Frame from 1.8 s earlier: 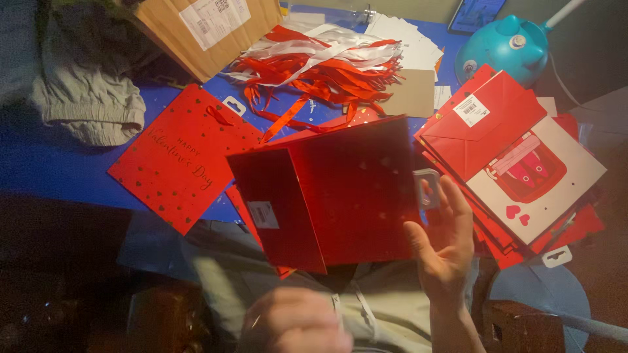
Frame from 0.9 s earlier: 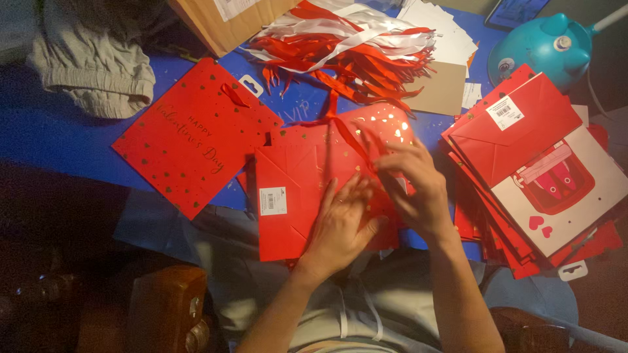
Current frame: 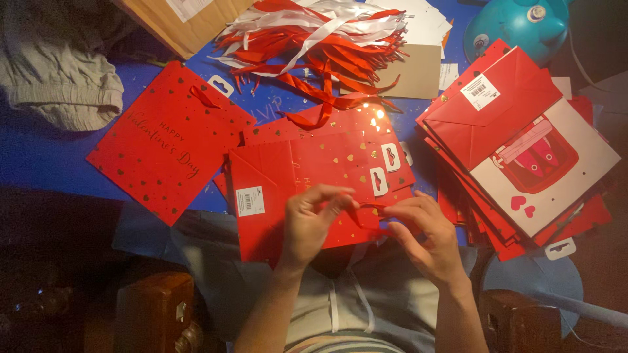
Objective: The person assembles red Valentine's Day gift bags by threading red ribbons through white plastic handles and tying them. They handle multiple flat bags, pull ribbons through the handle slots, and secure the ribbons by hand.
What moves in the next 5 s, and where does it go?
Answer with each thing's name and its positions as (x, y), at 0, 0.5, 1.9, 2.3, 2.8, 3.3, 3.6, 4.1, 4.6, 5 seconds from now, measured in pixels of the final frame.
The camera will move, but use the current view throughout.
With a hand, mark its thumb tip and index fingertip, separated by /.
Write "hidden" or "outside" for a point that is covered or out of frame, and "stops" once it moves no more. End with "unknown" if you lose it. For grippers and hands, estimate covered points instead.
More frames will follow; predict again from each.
red satin ribbon: (365, 209) (416, 244) (434, 224) (440, 224) (436, 224) (359, 197) (363, 200) (361, 202) (357, 204) (350, 201)
left hand: (349, 199)/(351, 194) (391, 220)/(380, 192) (351, 205)/(348, 166) (359, 205)/(355, 180) (349, 208)/(346, 201) (341, 198)/(338, 196) (352, 205)/(350, 195) stops
right hand: (393, 225)/(390, 211) (459, 246)/(447, 232) (360, 208)/(365, 201) (363, 208)/(365, 200) (361, 206)/(364, 197) (361, 207)/(365, 197) (362, 208)/(366, 198) (360, 213)/(363, 197) (365, 209)/(364, 197) (364, 209)/(363, 197)

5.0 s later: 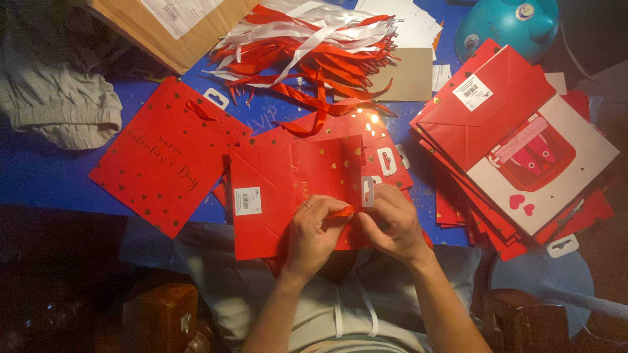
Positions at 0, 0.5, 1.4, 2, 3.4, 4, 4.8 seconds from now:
red satin ribbon: (344, 212) (342, 212) (329, 199) (333, 212) (285, 246) (341, 215) (278, 197)
left hand: (347, 215)/(345, 206) (342, 217)/(338, 208) (334, 205)/(332, 199) (344, 210)/(338, 206) (167, 319)/(211, 284) (343, 185)/(343, 172) (341, 178)/(343, 169)
right hand: (362, 216)/(361, 204) (363, 216)/(360, 204) (363, 216)/(361, 206) (362, 216)/(361, 205) (368, 210)/(367, 203) (371, 211)/(375, 170) (365, 211)/(355, 174)

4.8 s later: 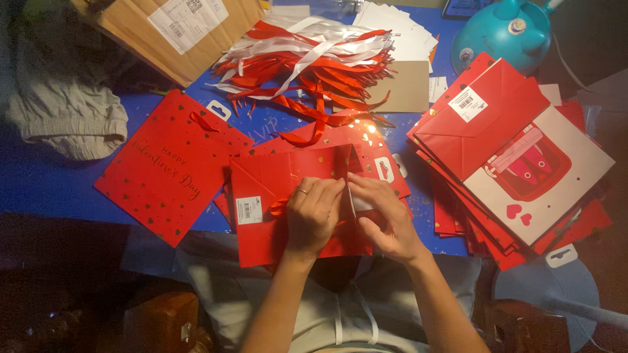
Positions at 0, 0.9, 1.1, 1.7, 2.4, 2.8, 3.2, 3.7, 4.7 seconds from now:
red satin ribbon: (278, 208) (343, 177) (343, 177) (345, 184) (339, 192) (338, 185) (330, 189) (329, 186) (325, 188)
left hand: (339, 189)/(341, 180) (340, 178)/(337, 167) (341, 180)/(338, 169) (349, 189)/(344, 174) (350, 193)/(346, 177) (338, 190)/(337, 178) (319, 193)/(319, 178) (314, 197)/(310, 172) (312, 188)/(305, 167)
right hand: (363, 222)/(353, 186) (368, 175)/(370, 168) (358, 184)/(356, 169) (367, 181)/(364, 162) (358, 190)/(358, 178) (359, 184)/(362, 165) (357, 187)/(359, 171) (359, 192)/(358, 177) (357, 187)/(357, 178)

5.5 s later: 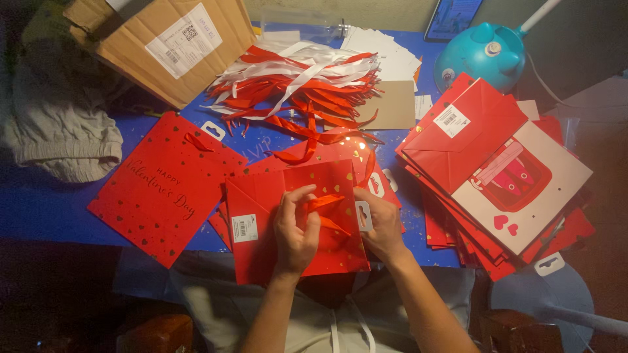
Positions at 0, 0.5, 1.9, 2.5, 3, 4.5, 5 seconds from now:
red Valentine's gift bag with gold hearts: (296, 222) (297, 222) (297, 222) (297, 221) (297, 222) (291, 215) (330, 221)
red satin ribbon: (322, 205) (329, 206) (344, 209) (345, 211) (340, 216) hidden hidden
left hand: (313, 212)/(312, 189) (324, 214)/(325, 197) (345, 221)/(341, 201) (347, 222)/(343, 202) (363, 240)/(342, 190) (339, 260)/(340, 230) (342, 284)/(348, 265)
right hand: (352, 206)/(347, 190) (355, 200)/(354, 194) (363, 194)/(361, 181) (363, 196)/(359, 191) (346, 209)/(345, 193) (349, 235)/(340, 212) (344, 275)/(337, 255)

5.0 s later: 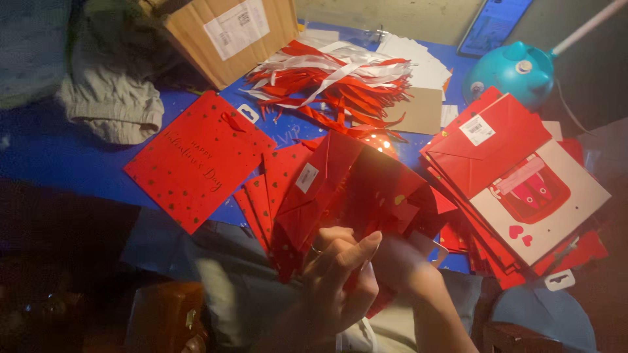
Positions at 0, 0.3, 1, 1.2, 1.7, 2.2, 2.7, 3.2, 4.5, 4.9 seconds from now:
red Valentine's gift bag with gold hearts: (348, 211) (340, 194) (206, 158) (193, 178) stops
red satin ribbon: hidden (355, 201) (258, 144) (233, 153) stops
red satin ribbon: (337, 136) (337, 136) (337, 136) (337, 136) (337, 136) (356, 163) (367, 176) (367, 179) (369, 213) (469, 264)
left hand: (363, 259)/(374, 236) (330, 248)/(327, 229) (300, 242)/(281, 198) (280, 205)/(275, 180) (329, 169)/(325, 149) (352, 190)/(351, 175) (372, 208)/(368, 202) (377, 215)/(368, 195) (376, 226)/(378, 213) (389, 208)/(382, 188)
right hand: (358, 262)/(353, 243) (399, 281)/(446, 224) (274, 203)/(276, 163) (270, 186)/(274, 148) (353, 188)/(351, 171) (362, 206)/(374, 191) (387, 219)/(393, 204) (388, 222)/(390, 213) (457, 239)/(439, 236) outside/(613, 320)

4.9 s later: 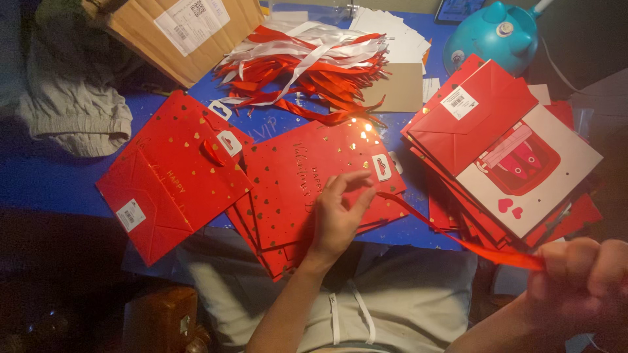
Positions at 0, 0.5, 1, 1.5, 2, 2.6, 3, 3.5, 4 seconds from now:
red Valentine's gift bag with gold hearts: (319, 181) (313, 185) (304, 183) (306, 185) (307, 191) stops
red satin ribbon: (461, 241) (436, 205) (431, 215) (435, 218) (433, 216) (346, 203) (344, 207) (332, 223) (352, 214)
left hand: (373, 194)/(364, 174) (369, 194)/(354, 155) (345, 193)/(342, 168) (351, 200)/(353, 193) (348, 209)/(347, 204) (330, 201)/(323, 195) (352, 208)/(355, 197) (314, 197)/(330, 199) (352, 215)/(355, 202)
right hand: (625, 286)/(609, 287) (415, 192)/(415, 186) (356, 196)/(359, 192) (362, 198)/(365, 194) (362, 214)/(357, 204) (362, 215)/(355, 200) (362, 216)/(356, 204) (363, 217)/(354, 201) (364, 217)/(358, 204)

